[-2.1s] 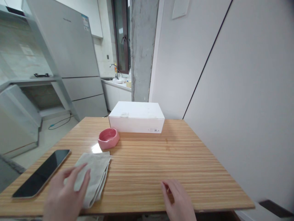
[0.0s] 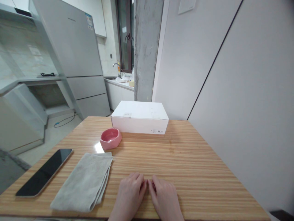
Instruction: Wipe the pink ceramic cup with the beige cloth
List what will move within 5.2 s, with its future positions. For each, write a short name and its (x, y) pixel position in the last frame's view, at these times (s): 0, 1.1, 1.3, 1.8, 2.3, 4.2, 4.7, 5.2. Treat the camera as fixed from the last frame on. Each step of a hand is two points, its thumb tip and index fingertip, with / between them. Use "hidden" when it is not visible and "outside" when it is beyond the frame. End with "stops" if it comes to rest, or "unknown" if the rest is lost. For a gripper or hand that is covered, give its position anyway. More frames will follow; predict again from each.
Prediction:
pink ceramic cup: (111, 139) (111, 139) (111, 139) (116, 138) (144, 138) stops
beige cloth: (85, 180) (85, 180) (85, 180) (85, 180) (85, 180) (90, 184) (129, 189) (178, 194)
left hand: (142, 180)/(143, 187) (143, 182)/(144, 182) (123, 147)/(117, 134) (121, 139)/(112, 129) (146, 142)/(141, 129) (109, 212)/(110, 181) unknown

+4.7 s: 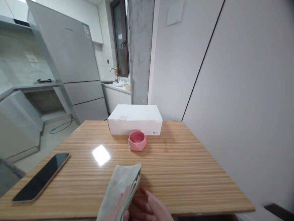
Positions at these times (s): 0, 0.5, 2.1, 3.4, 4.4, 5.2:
pink ceramic cup: (137, 141) (137, 141) (133, 158) (132, 153) (135, 151) (140, 145)
beige cloth: (123, 184) (166, 185) (138, 142) (140, 150) (144, 146) (148, 141)

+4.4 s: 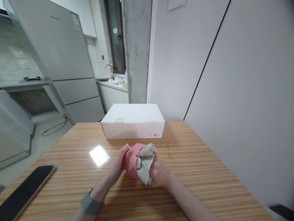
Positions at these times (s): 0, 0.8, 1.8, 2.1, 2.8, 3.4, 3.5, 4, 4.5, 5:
pink ceramic cup: (134, 161) (140, 153) (140, 153) (131, 166) (140, 154) (133, 165) (136, 163) (138, 158) (134, 163) (135, 161)
beige cloth: (146, 163) (152, 157) (152, 157) (142, 171) (152, 160) (145, 168) (147, 166) (150, 164) (146, 170) (148, 169)
left hand: (129, 145)/(137, 153) (136, 151)/(142, 148) (140, 156)/(142, 147) (134, 149)/(137, 153) (138, 158)/(144, 151) (134, 150)/(141, 153) (135, 150)/(141, 149) (136, 150)/(142, 151) (136, 149)/(140, 151) (132, 147)/(137, 155)
right hand: (141, 176)/(136, 170) (147, 169)/(142, 165) (148, 168)/(141, 159) (138, 181)/(134, 176) (147, 169)/(142, 162) (139, 177)/(137, 174) (142, 175)/(137, 170) (145, 174)/(140, 169) (140, 178)/(138, 177) (144, 176)/(143, 176)

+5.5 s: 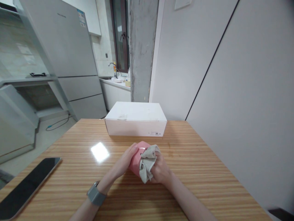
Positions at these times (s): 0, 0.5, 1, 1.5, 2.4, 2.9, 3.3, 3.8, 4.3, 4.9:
pink ceramic cup: (137, 158) (139, 155) (137, 158) (143, 152) (140, 154) (139, 156) (145, 152) (137, 159) (141, 151) (139, 148)
beige cloth: (148, 162) (151, 159) (147, 161) (155, 155) (152, 157) (149, 162) (157, 154) (149, 164) (152, 152) (161, 141)
left hand: (138, 145)/(142, 146) (138, 145)/(141, 150) (139, 144)/(142, 150) (140, 148)/(144, 147) (139, 145)/(144, 149) (139, 145)/(141, 157) (144, 151)/(149, 148) (140, 146)/(143, 149) (148, 157)/(143, 148) (132, 139)/(137, 140)
right hand: (143, 171)/(140, 167) (146, 169)/(140, 161) (143, 170)/(139, 167) (150, 165)/(144, 158) (148, 167)/(143, 161) (146, 171)/(142, 168) (153, 163)/(148, 157) (144, 174)/(139, 168) (150, 160)/(144, 157) (167, 135)/(163, 133)

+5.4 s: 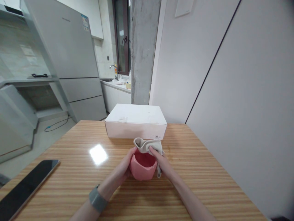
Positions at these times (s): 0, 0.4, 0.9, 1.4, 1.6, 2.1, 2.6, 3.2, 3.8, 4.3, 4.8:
pink ceramic cup: (143, 165) (141, 155) (145, 163) (143, 153) (146, 154) (144, 164) (141, 154) (145, 156) (145, 156) (141, 156) (140, 153)
beige cloth: (151, 147) (154, 149) (153, 145) (159, 147) (162, 146) (154, 142) (156, 148) (158, 143) (159, 147) (155, 145) (148, 171)
left hand: (136, 147)/(145, 152) (135, 145)/(139, 142) (137, 147)/(147, 154) (136, 146)/(144, 144) (136, 145)/(144, 142) (137, 147)/(144, 149) (133, 144)/(140, 144) (137, 148)/(142, 150) (143, 155)/(138, 141) (147, 163)/(138, 141) (147, 164)/(132, 139)
right hand: (150, 147)/(147, 145) (150, 151)/(151, 146) (156, 143)/(151, 142) (156, 146)/(153, 143) (160, 144)/(157, 141) (156, 142)/(150, 141) (153, 149)/(152, 145) (157, 144)/(153, 142) (158, 145)/(156, 142) (156, 144)/(148, 142) (151, 147)/(142, 148)

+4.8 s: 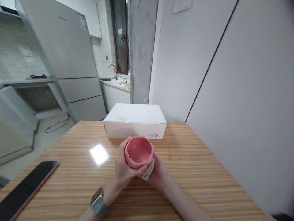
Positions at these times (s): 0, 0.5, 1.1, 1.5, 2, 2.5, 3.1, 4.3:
pink ceramic cup: (139, 153) (134, 146) (142, 153) (142, 156) (141, 152) (133, 145) (143, 161) (145, 151)
beige cloth: (148, 171) (146, 163) (156, 145) (155, 147) (144, 174) (148, 157) (153, 146) (158, 150)
left hand: (146, 164)/(131, 139) (142, 155)/(125, 135) (143, 157)/(136, 143) (141, 158)/(137, 143) (145, 161)/(133, 139) (140, 153)/(124, 134) (143, 163)/(139, 144) (143, 156)/(135, 141)
right hand: (150, 147)/(141, 148) (151, 144)/(139, 145) (156, 143)/(149, 142) (155, 143)/(147, 142) (143, 153)/(135, 151) (150, 146)/(143, 144) (153, 144)/(147, 145) (158, 142)/(149, 140)

